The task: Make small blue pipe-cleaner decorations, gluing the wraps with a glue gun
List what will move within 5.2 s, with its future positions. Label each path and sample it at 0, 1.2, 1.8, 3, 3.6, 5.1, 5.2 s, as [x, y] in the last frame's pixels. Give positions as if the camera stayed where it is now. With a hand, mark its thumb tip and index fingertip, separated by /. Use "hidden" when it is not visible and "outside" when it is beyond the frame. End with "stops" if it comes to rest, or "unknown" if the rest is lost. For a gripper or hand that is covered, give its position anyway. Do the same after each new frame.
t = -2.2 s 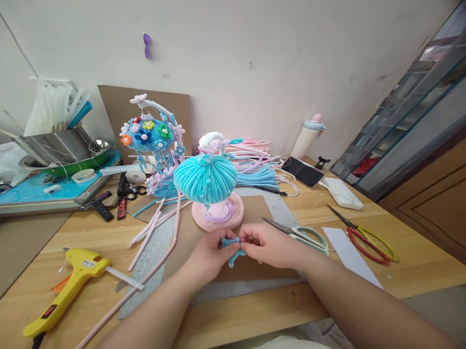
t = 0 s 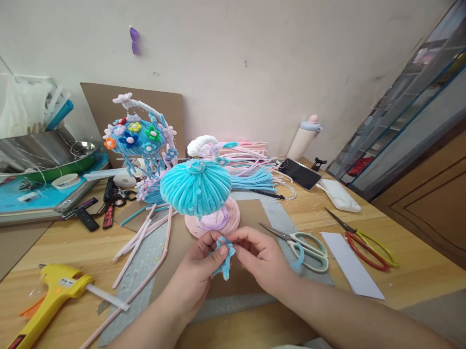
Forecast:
small blue pipe-cleaner star: [225, 258] [230, 261] [229, 262] [222, 262] [227, 261] [226, 268] [227, 268]
blue pipe cleaner: [273, 264] [271, 267] [269, 265] [276, 252] [273, 251] [274, 283] [273, 285]
left hand: [230, 245]/[226, 246] [233, 248]/[227, 247] [233, 250]/[229, 251] [227, 260]/[242, 251] [230, 254]/[232, 255] [233, 262]/[233, 266] [234, 264]/[233, 268]
right hand: [230, 246]/[228, 244] [233, 244]/[232, 248] [233, 248]/[232, 251] [230, 256]/[233, 255] [234, 254]/[240, 254] [241, 264]/[245, 271] [242, 268]/[246, 273]

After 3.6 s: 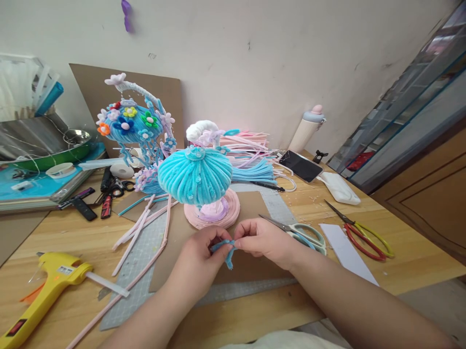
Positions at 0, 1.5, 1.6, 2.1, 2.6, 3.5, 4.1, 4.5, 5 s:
small blue pipe-cleaner star: [226, 250] [225, 257] [226, 257] [228, 259] [229, 261] [228, 246] [224, 242] [223, 239] [218, 236]
blue pipe cleaner: [273, 240] [273, 271] [272, 274] [275, 250] [275, 248] [280, 263] [280, 265] [278, 264] [280, 261]
left hand: [230, 244]/[231, 244] [233, 251]/[232, 255] [234, 253]/[233, 257] [234, 250]/[233, 253] [238, 251]/[235, 256] [233, 241]/[228, 242] [230, 236]/[227, 235] [232, 238]/[228, 234] [225, 234]/[224, 234]
right hand: [233, 243]/[239, 243] [240, 253]/[245, 260] [241, 257]/[245, 261] [242, 253]/[249, 260] [240, 256]/[249, 258] [244, 244]/[236, 251] [234, 244]/[235, 253] [230, 239]/[232, 248] [235, 249]/[233, 257]

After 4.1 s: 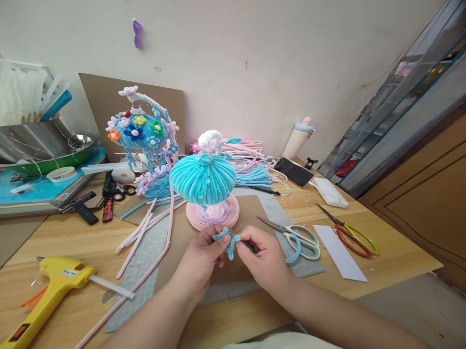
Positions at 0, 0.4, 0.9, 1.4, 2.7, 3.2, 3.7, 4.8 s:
small blue pipe-cleaner star: [229, 240] [228, 237] [222, 235] [230, 244] [221, 232] [234, 253] [226, 248] [224, 238]
blue pipe cleaner: [280, 260] [279, 257] [280, 257] [273, 240] [268, 241] [283, 268] [268, 242] [252, 247]
left hand: [235, 234]/[231, 234] [237, 235]/[232, 233] [228, 233]/[227, 234] [236, 241]/[235, 241] [226, 226]/[219, 225] [241, 246]/[240, 249] [235, 241]/[231, 239] [230, 228]/[222, 229]
right hand: [238, 242]/[238, 250] [234, 237]/[236, 246] [238, 247]/[236, 255] [238, 238]/[237, 241] [233, 234]/[235, 240] [242, 253]/[246, 260] [239, 243]/[237, 246] [237, 244]/[239, 251]

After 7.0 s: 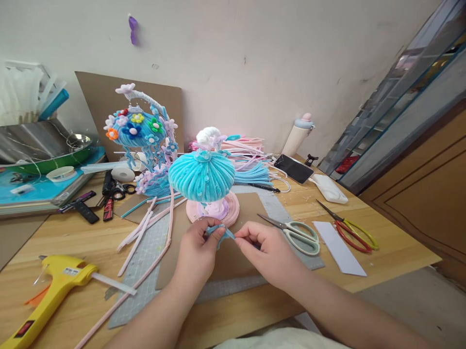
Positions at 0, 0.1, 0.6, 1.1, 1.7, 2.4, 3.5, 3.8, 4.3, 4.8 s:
small blue pipe-cleaner star: [219, 234] [218, 234] [217, 235] [220, 238] [222, 244] [223, 245] [225, 238] [226, 237] [222, 235] [220, 234]
blue pipe cleaner: [234, 238] [233, 236] [227, 236] [229, 241] [232, 245] hidden [245, 239] [239, 235] [233, 232] [243, 242]
left hand: [225, 227]/[223, 227] [224, 225]/[222, 226] [223, 221]/[221, 230] [227, 224]/[221, 230] [232, 231]/[228, 236] [232, 231]/[226, 235] [231, 232]/[230, 230] [236, 235]/[230, 233] [233, 231]/[226, 231] [233, 230]/[223, 230]
right hand: [238, 239]/[237, 246] [235, 240]/[235, 245] [226, 241]/[229, 245] [226, 249]/[232, 261] [230, 252]/[232, 261] [237, 239]/[238, 246] [235, 241]/[230, 239] [235, 237]/[236, 241] [233, 232]/[234, 237] [236, 241]/[232, 245]

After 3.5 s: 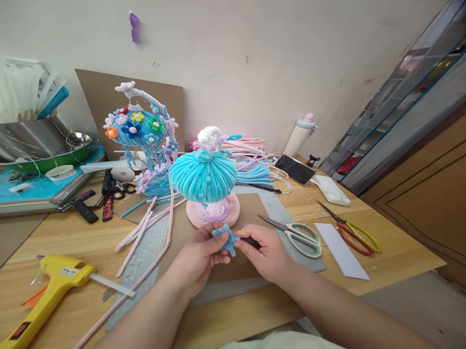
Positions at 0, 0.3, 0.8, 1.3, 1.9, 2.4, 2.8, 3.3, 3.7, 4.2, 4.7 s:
small blue pipe-cleaner star: [226, 239] [227, 239] [223, 237] [220, 235] [233, 251] [228, 244] [223, 244] [221, 242] [233, 260] [220, 243] [224, 246]
blue pipe cleaner: [246, 240] [240, 237] [234, 234] [244, 244] [243, 248] [247, 240] [235, 239] [232, 237] [240, 252] hidden hidden
left hand: [232, 233]/[231, 231] [238, 236]/[230, 235] [234, 232]/[226, 232] [234, 231]/[224, 231] [243, 248]/[235, 245] [237, 236]/[230, 233] [231, 231]/[227, 234] [228, 227]/[225, 235] [243, 253]/[238, 256] [228, 231]/[223, 234] [235, 234]/[230, 235]
right hand: [236, 243]/[231, 241] [236, 239]/[237, 243] [234, 233]/[235, 238] [237, 242]/[233, 247] [242, 247]/[245, 249] [239, 240]/[236, 249] [240, 239]/[240, 245] [231, 244]/[234, 251] [245, 259]/[249, 257] [234, 240]/[233, 244] [233, 237]/[235, 245]

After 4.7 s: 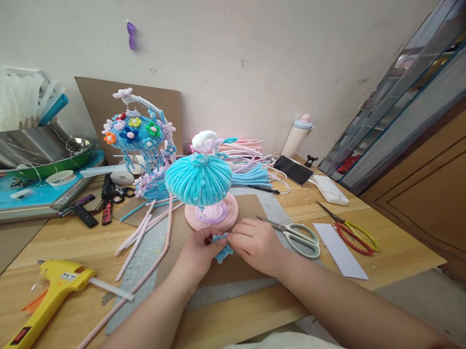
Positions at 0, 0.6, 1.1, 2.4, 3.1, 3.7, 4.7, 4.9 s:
small blue pipe-cleaner star: [222, 248] [217, 238] [223, 247] [220, 246] [220, 247] [222, 248] stops
blue pipe cleaner: hidden [234, 240] [233, 235] [233, 239] [231, 235] [230, 230] stops
blue pipe cleaner: hidden hidden hidden hidden hidden [275, 188] [269, 248] [270, 248]
left hand: [232, 237]/[228, 237] [224, 228]/[220, 229] [230, 238]/[229, 236] [224, 235]/[225, 240] [226, 231]/[222, 238] [229, 228]/[225, 238] [228, 231]/[222, 239] [227, 233]/[222, 240]
right hand: [231, 239]/[233, 247] [225, 240]/[220, 239] [227, 240]/[229, 243] [236, 221]/[237, 232] [228, 172]/[227, 166] [285, 204]/[274, 193] [231, 236]/[232, 238] [232, 233]/[234, 242]

